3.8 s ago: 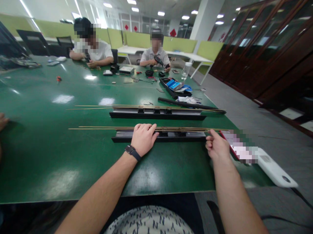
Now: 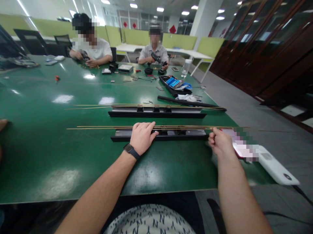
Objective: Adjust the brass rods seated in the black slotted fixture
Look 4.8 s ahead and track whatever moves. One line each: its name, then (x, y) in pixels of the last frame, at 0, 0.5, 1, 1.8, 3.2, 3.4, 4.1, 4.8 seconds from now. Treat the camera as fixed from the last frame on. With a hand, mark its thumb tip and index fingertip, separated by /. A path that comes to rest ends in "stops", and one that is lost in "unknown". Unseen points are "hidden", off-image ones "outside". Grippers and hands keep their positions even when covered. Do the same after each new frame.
left hand: (158, 132)/(156, 124) (157, 132)/(155, 124) (158, 132)/(155, 124) (162, 135)/(160, 123) (165, 141)/(164, 126) (164, 139)/(163, 124) (158, 132)/(158, 124) (157, 132)/(157, 124)
right hand: (212, 128)/(211, 130) (203, 126)/(204, 131) (200, 126)/(200, 131) (199, 126)/(199, 131) (198, 127)/(197, 130) (198, 126)/(198, 131) (199, 126)/(198, 130) (203, 127)/(203, 131)

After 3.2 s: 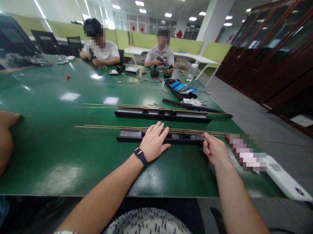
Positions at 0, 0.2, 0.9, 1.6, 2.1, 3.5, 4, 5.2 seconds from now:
thin brass rod: (211, 135) (211, 135) (214, 135) (216, 135) (242, 137) hidden (179, 116) (165, 124)
left hand: (170, 144)/(169, 129) (169, 142)/(168, 127) (162, 135)/(163, 126) stops
right hand: (204, 132)/(203, 135) (203, 132)/(203, 136) (205, 132)/(203, 136) (209, 132)/(209, 136) (230, 136)/(230, 138) unknown

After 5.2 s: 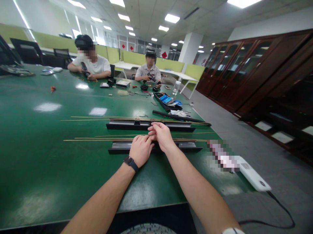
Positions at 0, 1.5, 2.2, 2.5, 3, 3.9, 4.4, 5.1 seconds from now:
right hand: (153, 124)/(152, 124) (154, 134)/(156, 135) (156, 128)/(157, 129) (176, 131)/(177, 127) (188, 141)/(191, 139) (186, 142)/(191, 143) (185, 144)/(190, 142) (186, 141)/(187, 143)

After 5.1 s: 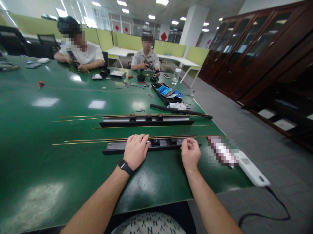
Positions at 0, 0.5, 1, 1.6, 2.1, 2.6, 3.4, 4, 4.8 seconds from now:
thin brass rod: (136, 140) (136, 139) (136, 140) (135, 141) (136, 142) (137, 143) (137, 144) (139, 144) (138, 147)

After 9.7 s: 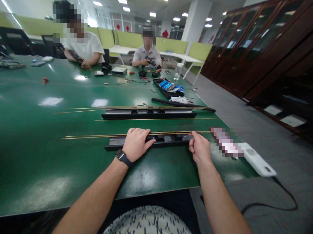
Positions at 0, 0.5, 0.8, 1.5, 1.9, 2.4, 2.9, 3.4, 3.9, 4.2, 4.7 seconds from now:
thin brass rod: (145, 135) (147, 134) (147, 134) (155, 134) (159, 134) (163, 133) (168, 133) (172, 133) (177, 133) (178, 133) (181, 133)

